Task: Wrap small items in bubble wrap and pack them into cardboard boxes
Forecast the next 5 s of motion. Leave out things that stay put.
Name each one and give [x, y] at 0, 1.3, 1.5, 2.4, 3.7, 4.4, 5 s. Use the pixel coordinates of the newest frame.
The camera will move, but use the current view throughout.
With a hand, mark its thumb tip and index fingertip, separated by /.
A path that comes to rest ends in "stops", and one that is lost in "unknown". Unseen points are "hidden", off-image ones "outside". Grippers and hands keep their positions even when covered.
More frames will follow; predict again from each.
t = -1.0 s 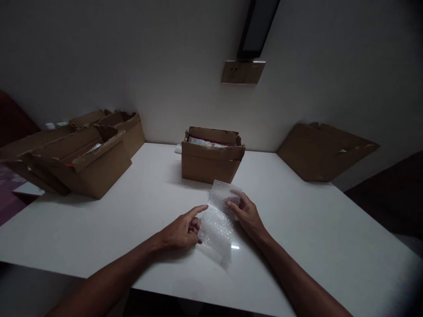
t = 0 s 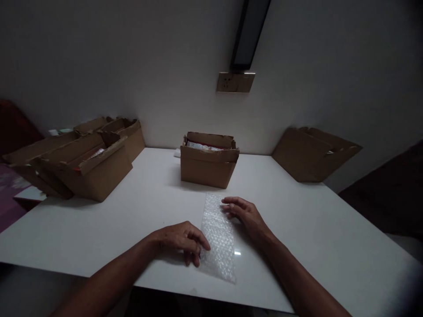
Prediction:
bubble wrap sheet: [218, 236] [213, 219] [212, 219] [212, 217] [212, 221] [208, 222] [208, 224]
left hand: [196, 254]/[209, 252] [200, 226]/[199, 228] [198, 224]/[199, 228] [200, 233]/[206, 230] [200, 232]/[205, 228] [204, 233]/[207, 221] [200, 223]/[203, 219]
right hand: [228, 203]/[224, 200] [220, 234]/[216, 225] [228, 232]/[225, 220] [220, 238]/[211, 234] [225, 239]/[214, 231] [222, 235]/[211, 225] [219, 227]/[216, 217]

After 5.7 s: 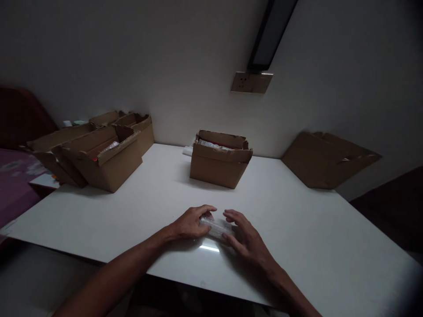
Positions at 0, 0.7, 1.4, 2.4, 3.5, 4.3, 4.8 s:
bubble wrap sheet: [217, 228] [219, 226] [220, 221] [227, 219] [230, 218] hidden hidden
small cardboard box with printed packet: [219, 162] [219, 162] [219, 162] [219, 162] [221, 164] [207, 170] [207, 170]
left hand: [207, 228]/[217, 210] [208, 225]/[219, 218] [207, 219]/[214, 212] [211, 210]/[216, 200] [197, 164]/[205, 163] [184, 185]/[192, 183] [184, 181]/[190, 173]
right hand: [227, 233]/[223, 214] [224, 229]/[222, 224] [229, 222]/[228, 220] [237, 218]/[235, 221] [245, 215]/[241, 218] [221, 168]/[219, 171] unknown

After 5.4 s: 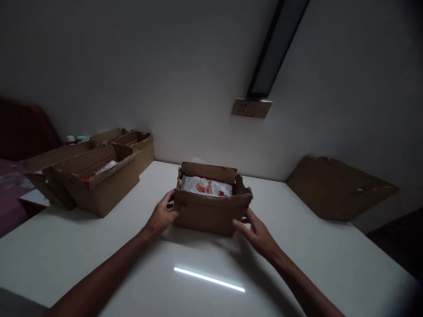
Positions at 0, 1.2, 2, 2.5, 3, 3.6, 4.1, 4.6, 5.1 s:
small cardboard box with printed packet: [210, 202] [170, 187] [153, 160] stops
long cardboard box with white item: [337, 188] [337, 188] [337, 188] [337, 188] [337, 188] [337, 188] [341, 191] [337, 191] [325, 196]
left hand: [182, 205]/[179, 191] [150, 208]/[141, 191] [155, 188]/[148, 177] [143, 188]/[134, 180] unknown
right hand: [235, 216]/[232, 203] [187, 191]/[192, 179] [166, 173]/[168, 166] [170, 186]/[170, 183] [190, 201]/[188, 198] [248, 220]/[244, 215] [371, 186]/[383, 181] [355, 186]/[356, 193] [325, 181]/[324, 182]

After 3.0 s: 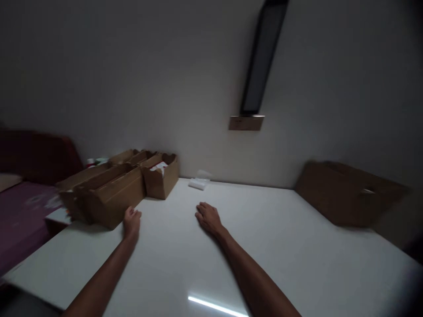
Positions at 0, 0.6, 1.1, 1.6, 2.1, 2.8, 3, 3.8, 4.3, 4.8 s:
long cardboard box with white item: [346, 194] [346, 194] [348, 196] [345, 196] [331, 201] [276, 234] [271, 230] [252, 214] stops
right hand: [197, 214]/[195, 210] [257, 231]/[252, 226] [375, 189]/[387, 183] [361, 190]/[364, 197] [327, 187]/[327, 187] [314, 258]/[308, 239] [289, 257]/[284, 247] [226, 258]/[224, 263] [204, 243]/[201, 250] [205, 242]/[202, 247]

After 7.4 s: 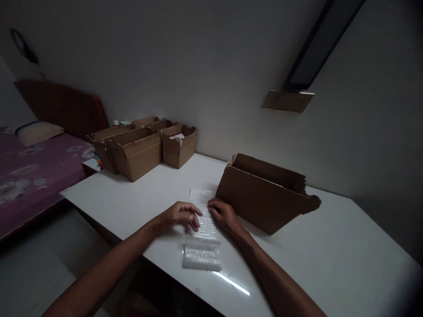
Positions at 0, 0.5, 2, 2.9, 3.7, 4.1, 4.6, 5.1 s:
bubble wrap sheet: [202, 231] [201, 229] [199, 208] [195, 209] [192, 221] [193, 218] [195, 211] [194, 208]
left hand: [194, 218]/[201, 216] [187, 211]/[187, 208] [190, 193]/[191, 194] [190, 193]/[191, 194] [189, 193]/[192, 190] [181, 230]/[187, 221] [184, 231]/[189, 212] [181, 237]/[189, 236]
right hand: [211, 209]/[206, 209] [214, 206]/[208, 205] [204, 217]/[199, 213] [197, 224]/[196, 224] [193, 257]/[188, 258] [195, 247]/[193, 249] [201, 247]/[196, 233] [203, 239]/[193, 236]

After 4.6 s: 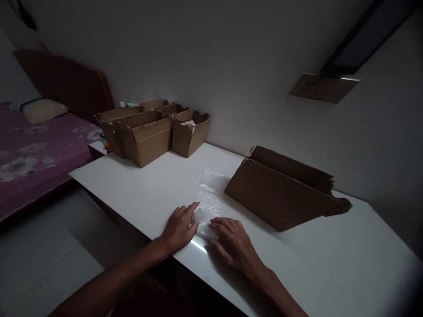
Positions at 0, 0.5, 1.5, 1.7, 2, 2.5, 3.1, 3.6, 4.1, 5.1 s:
bubble wrap sheet: [208, 204] [208, 201] [203, 209] [203, 210] [202, 208] [207, 213] [207, 217] [208, 215] [208, 228] [212, 225]
left hand: [194, 223]/[200, 204] [192, 228]/[200, 228] [193, 232]/[198, 228] [194, 225]/[199, 220] [193, 232]/[198, 222] [196, 224]/[200, 218] [192, 236]/[203, 226] [196, 227]/[202, 218] [196, 234]/[203, 228] [205, 229]/[201, 209]
right hand: [213, 240]/[207, 226] [215, 232]/[204, 228] [212, 235]/[206, 228] [214, 235]/[210, 224] [212, 232]/[207, 226] [211, 237]/[208, 223] [214, 235]/[210, 230] [215, 235]/[212, 223] [215, 239]/[211, 232] [217, 232]/[215, 223]

